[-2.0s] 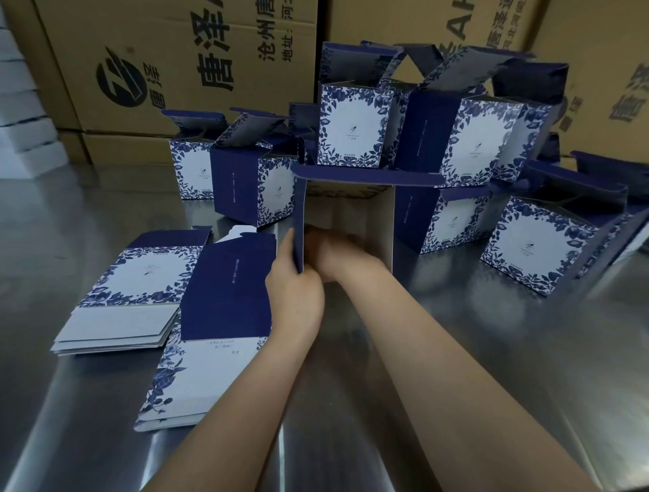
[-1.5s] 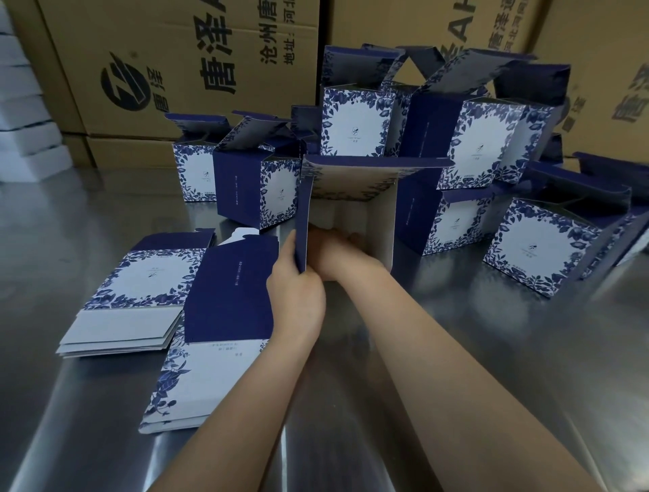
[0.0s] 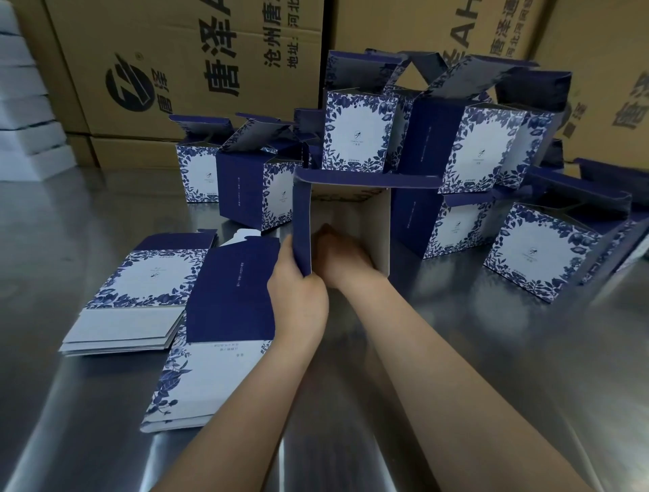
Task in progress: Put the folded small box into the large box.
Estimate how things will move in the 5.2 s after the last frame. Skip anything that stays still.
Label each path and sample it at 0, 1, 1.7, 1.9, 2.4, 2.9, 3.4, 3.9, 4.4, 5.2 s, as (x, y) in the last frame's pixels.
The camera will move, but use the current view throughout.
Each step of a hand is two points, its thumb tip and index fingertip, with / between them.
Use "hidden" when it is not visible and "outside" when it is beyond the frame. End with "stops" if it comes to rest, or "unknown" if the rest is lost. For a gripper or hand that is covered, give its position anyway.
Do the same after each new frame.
left hand: (301, 268)/(301, 230) (307, 240)/(284, 197) (335, 210)/(316, 174) (319, 204)/(326, 172) (325, 236)/(335, 214) (320, 253)/(333, 214) (320, 234)/(330, 228) (317, 236)/(329, 232) (308, 215)/(322, 213) (318, 241)/(321, 229)
right hand: (303, 251)/(314, 243) (465, 182)/(453, 155) (406, 183)/(379, 190) (399, 184)/(376, 193) (383, 206)/(379, 215) (379, 228)/(367, 216) (381, 214)/(379, 224) (385, 215)/(395, 214) (381, 227)/(368, 212) (381, 233)/(373, 216)

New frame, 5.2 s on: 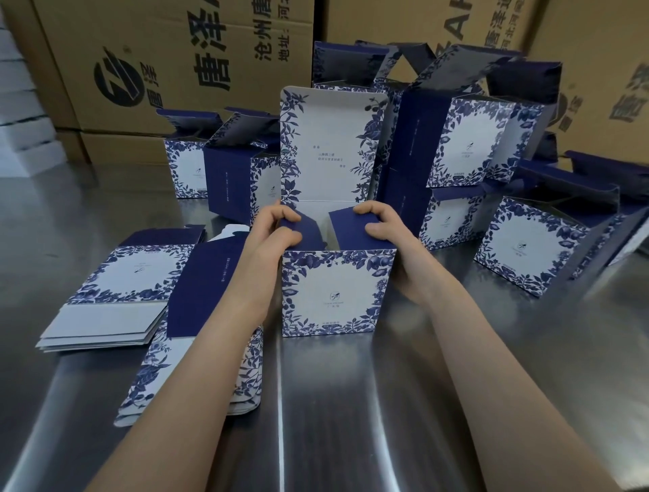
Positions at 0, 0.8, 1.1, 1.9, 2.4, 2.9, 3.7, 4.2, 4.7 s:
left hand: (299, 235)/(301, 222) (296, 233)/(305, 217) (285, 217)/(300, 202) (284, 219)/(285, 193) (278, 219)/(289, 208) (294, 223)/(292, 210) (302, 225)/(300, 198) (307, 228)/(311, 218) (313, 227)/(314, 219)
right hand: (364, 226)/(357, 210) (361, 232)/(354, 214) (365, 215)/(354, 199) (370, 216)/(362, 198) (381, 211)/(363, 205) (377, 213)/(369, 201) (351, 226)/(350, 208) (346, 227)/(347, 213) (345, 227)/(345, 212)

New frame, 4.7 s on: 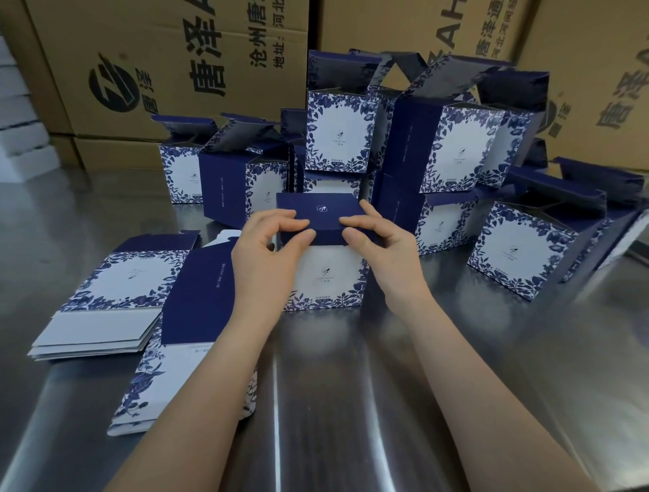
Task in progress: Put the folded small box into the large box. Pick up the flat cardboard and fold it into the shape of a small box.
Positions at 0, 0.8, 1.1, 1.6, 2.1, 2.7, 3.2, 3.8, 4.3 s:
left hand: (308, 233)/(309, 226) (296, 231)/(302, 217) (293, 229)/(300, 217) (299, 243)/(300, 214) (222, 204)/(211, 163) (137, 190)/(129, 170) (169, 202)/(138, 161) (221, 249)/(226, 241) (284, 315)/(267, 284)
right hand: (340, 233)/(340, 218) (351, 231)/(344, 216) (352, 230)/(346, 217) (351, 227)/(353, 211) (362, 227)/(364, 199) (349, 249)/(330, 231) (343, 251)/(324, 233) (330, 264)/(307, 254) (322, 273)/(300, 271)

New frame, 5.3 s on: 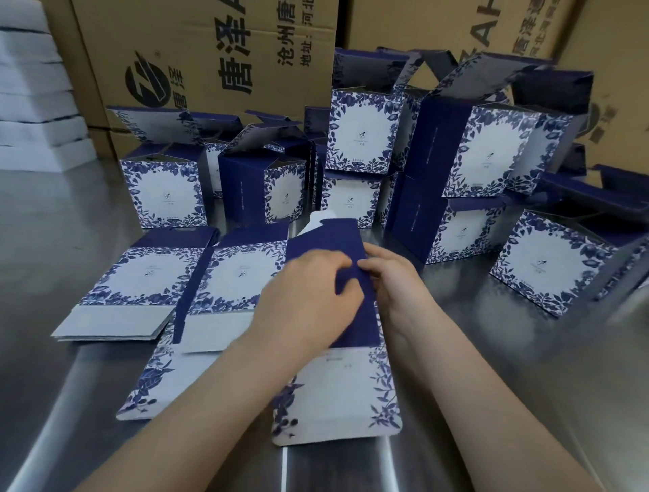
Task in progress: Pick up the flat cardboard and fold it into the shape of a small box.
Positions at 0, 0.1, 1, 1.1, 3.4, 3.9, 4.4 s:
left hand: (351, 271)/(352, 252) (325, 250)/(315, 217) (288, 238)/(251, 197) (290, 239)/(251, 194) unknown
right hand: (354, 270)/(339, 246) (363, 262)/(348, 242) (399, 224)/(380, 212) (400, 222)/(379, 212) (306, 243)/(313, 206) (284, 251)/(307, 201) (315, 241)/(368, 160)

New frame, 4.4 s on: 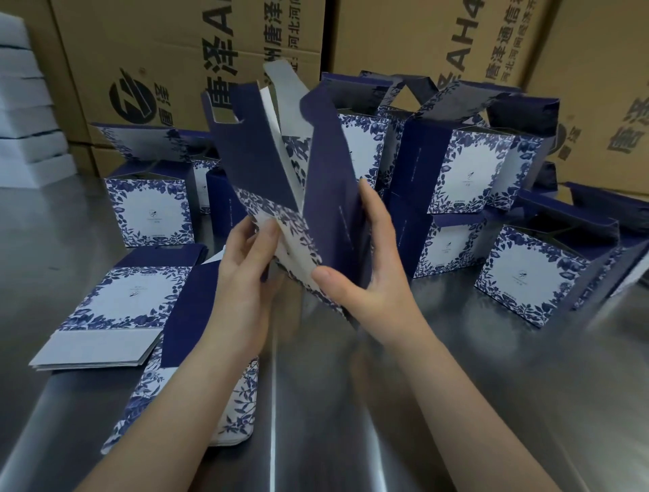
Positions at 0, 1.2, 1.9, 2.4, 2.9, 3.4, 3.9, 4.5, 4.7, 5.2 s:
left hand: (275, 225)/(269, 223) (286, 236)/(277, 186) (283, 228)/(270, 216) (281, 240)/(250, 176) (289, 258)/(315, 203) (328, 266)/(336, 222) (312, 260)/(311, 227) (309, 253)/(312, 236) (300, 247)/(294, 222) (298, 252)/(299, 198)
right hand: (309, 262)/(358, 182) (399, 232)/(379, 221) (389, 224)/(407, 188) (381, 235)/(389, 188) (389, 245)/(377, 184) (406, 220)/(393, 175) (384, 226)/(382, 184) (362, 239)/(392, 202) (361, 235)/(390, 188) (363, 237)/(368, 204)

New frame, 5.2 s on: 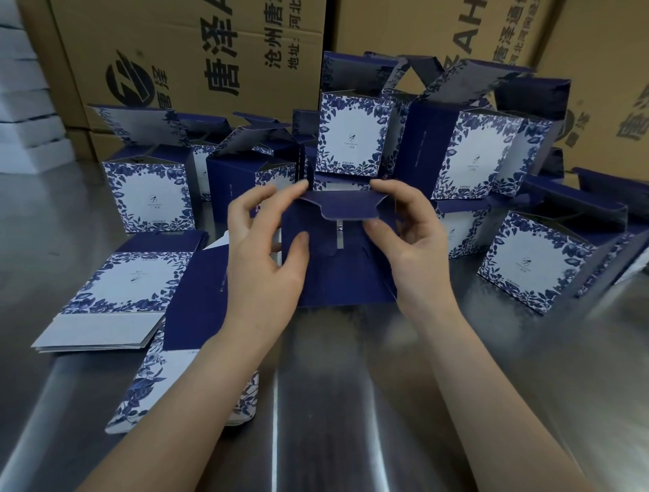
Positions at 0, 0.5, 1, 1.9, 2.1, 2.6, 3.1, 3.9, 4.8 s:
left hand: (300, 235)/(301, 179) (318, 237)/(303, 193) (316, 239)/(288, 179) (316, 241)/(291, 198) (318, 239)/(290, 189) (342, 246)/(300, 198) (227, 198)/(263, 192) (287, 236)/(289, 186) (293, 246)/(311, 236)
right hand: (366, 220)/(371, 186) (359, 225)/(380, 172) (340, 246)/(360, 185) (340, 244)/(358, 200) (343, 232)/(359, 192) (363, 222)/(354, 187) (451, 218)/(465, 196) (382, 222)/(367, 200) (370, 250)/(352, 229)

